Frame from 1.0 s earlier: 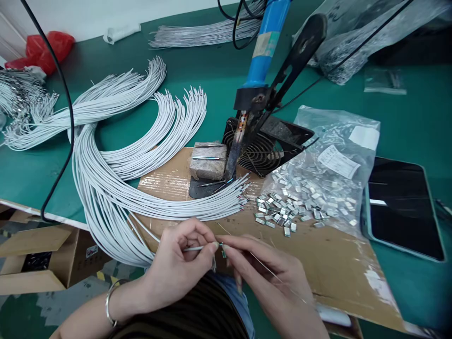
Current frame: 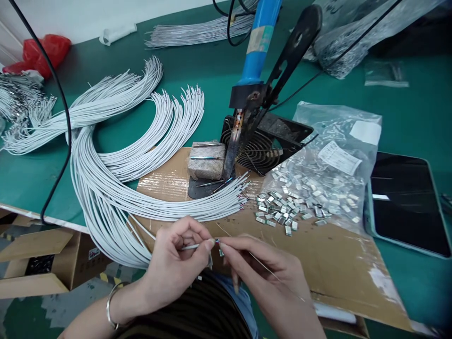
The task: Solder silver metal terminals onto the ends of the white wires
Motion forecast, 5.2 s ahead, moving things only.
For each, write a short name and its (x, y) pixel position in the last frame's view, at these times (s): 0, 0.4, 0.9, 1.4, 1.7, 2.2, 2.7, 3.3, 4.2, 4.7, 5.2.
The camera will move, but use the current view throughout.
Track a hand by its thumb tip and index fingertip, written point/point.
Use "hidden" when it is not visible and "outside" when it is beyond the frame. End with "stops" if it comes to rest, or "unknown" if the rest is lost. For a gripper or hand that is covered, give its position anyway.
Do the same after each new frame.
white wire: (189, 247) (189, 248) (189, 247) (189, 247) (188, 247) (189, 246) (190, 242) (189, 241) (194, 240) (195, 238) (196, 226)
silver metal terminal: (221, 250) (229, 246) (227, 252) (224, 252) (228, 250) (220, 251) (222, 247) (223, 244) (224, 234) (228, 234) (227, 219)
thin solder wire: (268, 270) (272, 261) (269, 265) (267, 268) (268, 267) (262, 270) (265, 268) (264, 265) (269, 253) (269, 253) (265, 258)
left hand: (214, 239)/(208, 247) (217, 241)/(207, 247) (217, 238)/(207, 247) (216, 237)/(206, 247) (214, 235)/(205, 245) (220, 235)/(206, 244) (221, 232)/(208, 241) (216, 227)/(208, 238) (219, 233)/(212, 241) (220, 231)/(213, 238) (219, 218)/(211, 226)
right hand: (220, 244)/(211, 245) (228, 240)/(221, 243) (228, 247)/(221, 240) (226, 245)/(218, 239) (227, 243)/(221, 237) (220, 244)/(215, 237) (224, 243)/(217, 237) (224, 242)/(220, 237) (226, 228)/(224, 235) (237, 225)/(223, 226) (245, 227)/(244, 243)

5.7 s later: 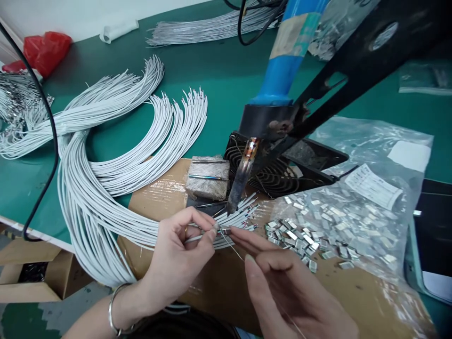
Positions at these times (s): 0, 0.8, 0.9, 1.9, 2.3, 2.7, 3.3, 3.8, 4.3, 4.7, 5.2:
white wire: (194, 238) (199, 225) stops
silver metal terminal: (225, 232) (230, 218) stops
thin solder wire: (272, 298) (297, 293) (299, 292) (295, 283) (292, 281) (296, 284) (298, 286) (299, 289) (299, 290) (300, 290) (299, 293)
left hand: (221, 235)/(212, 239) (225, 220)/(217, 224) stops
right hand: (246, 255)/(247, 278) (249, 238)/(256, 261) (250, 236)/(256, 260) (244, 233)/(257, 250) (246, 232)/(257, 251) (251, 231)/(257, 254) (249, 232)/(255, 254) (249, 232)/(253, 254) stops

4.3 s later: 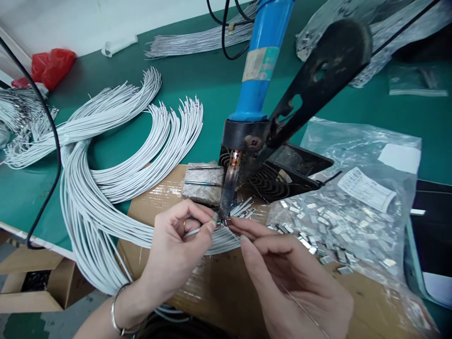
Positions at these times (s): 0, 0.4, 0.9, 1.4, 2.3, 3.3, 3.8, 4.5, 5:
white wire: (191, 233) (192, 233) (194, 233) (193, 236) (195, 236) (195, 236) (195, 238) (189, 273) (199, 321)
silver metal terminal: (225, 222) (226, 223) (226, 223) (226, 225) (226, 224) (226, 224) (225, 225) (227, 260) (232, 314)
thin solder wire: (290, 296) (290, 295) (289, 299) (286, 295) (282, 299) (280, 298) (281, 300) (318, 290) (375, 338)
left hand: (222, 225)/(213, 231) (221, 226)/(213, 230) (219, 224)/(211, 230) (221, 229)/(213, 232) (222, 230)/(213, 233) (214, 224)/(213, 231) (220, 230)/(212, 233) (213, 251)/(207, 261) (186, 270)/(197, 257)
right hand: (241, 239)/(245, 257) (241, 239)/(244, 257) (242, 240)/(244, 257) (240, 237)/(243, 254) (238, 238)/(241, 257) (239, 240)/(239, 257) (237, 241)/(240, 260) (346, 272)/(281, 249) (407, 325)/(312, 285)

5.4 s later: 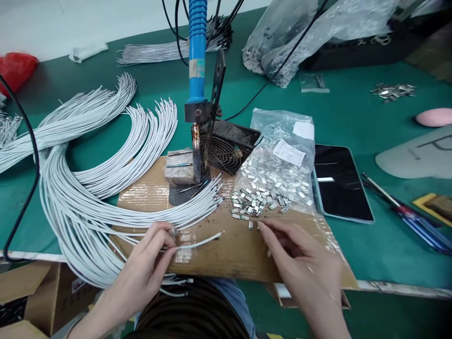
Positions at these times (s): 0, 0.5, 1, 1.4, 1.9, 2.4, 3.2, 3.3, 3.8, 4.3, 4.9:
thin solder wire: (305, 262) (280, 270) (247, 267) (245, 263) (250, 266) (233, 276) (259, 278) (263, 279) (263, 251) (258, 252) (255, 249)
white wire: (164, 250) (193, 254) (182, 249) (183, 251) (185, 255) (179, 246) (182, 253) (184, 255) (181, 247) stops
silver metal terminal: (252, 225) (240, 242) (207, 249) (208, 254) (210, 256) (200, 240) (213, 239) (214, 239) (222, 239) (216, 238) (213, 238)
left hand: (170, 245)/(176, 252) (220, 250)/(209, 257) (209, 238)/(196, 252) (211, 243)/(194, 252) (212, 243)/(195, 258) (202, 233)/(197, 242) (207, 245)/(199, 256) (210, 248)/(200, 256) (203, 234)/(199, 244) (207, 234)/(199, 242) (208, 234)/(200, 244)
right hand: (261, 224)/(258, 222) (239, 239)/(240, 241) (205, 244)/(200, 240) (204, 245)/(200, 246) (207, 250)/(204, 256) (206, 247)/(197, 241) (216, 251)/(200, 250) (219, 252)/(204, 253) (222, 231)/(220, 234) (217, 231)/(216, 237) (215, 230)/(215, 239)

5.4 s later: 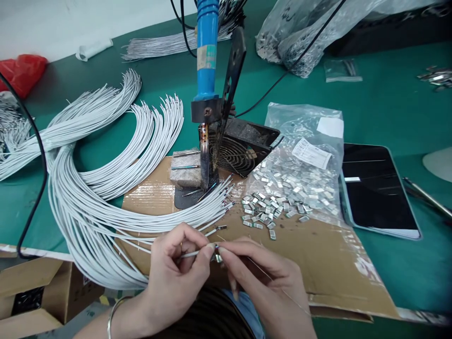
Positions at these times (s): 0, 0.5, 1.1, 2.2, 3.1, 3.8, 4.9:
thin solder wire: (267, 275) (265, 291) (274, 272) (259, 247) (245, 229) (254, 229) (249, 224)
white wire: (189, 254) (190, 259) (191, 257) (189, 237) (182, 207) (182, 201) (182, 202)
silver metal terminal: (218, 257) (219, 262) (223, 252) (221, 228) (207, 196) (208, 192) (207, 190)
left hand: (213, 242)/(205, 256) (220, 244)/(207, 256) (219, 246)/(212, 258) (209, 226)/(207, 237) (203, 198)/(197, 203) (203, 191)/(197, 197) (204, 192)/(196, 197)
right hand: (217, 250)/(210, 249) (221, 254)/(215, 252) (224, 244)/(221, 245) (258, 232)/(264, 261) (226, 206)/(231, 225) (228, 202)/(232, 219) (222, 202)/(235, 217)

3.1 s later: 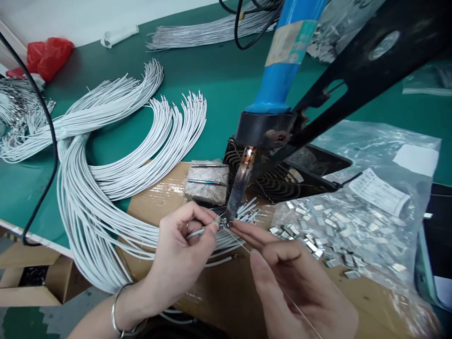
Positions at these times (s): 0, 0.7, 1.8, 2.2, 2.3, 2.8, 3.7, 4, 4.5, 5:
thin solder wire: (279, 286) (295, 294) (290, 289) (290, 289) (293, 290) (294, 295) (287, 288) (287, 289) (289, 291) (289, 293)
right hand: (252, 244)/(258, 272) (256, 240)/(260, 265) (252, 246)/(266, 264) (255, 241)/(261, 266) (256, 242)/(261, 267) (258, 242)/(263, 271) (252, 242)/(259, 265) stops

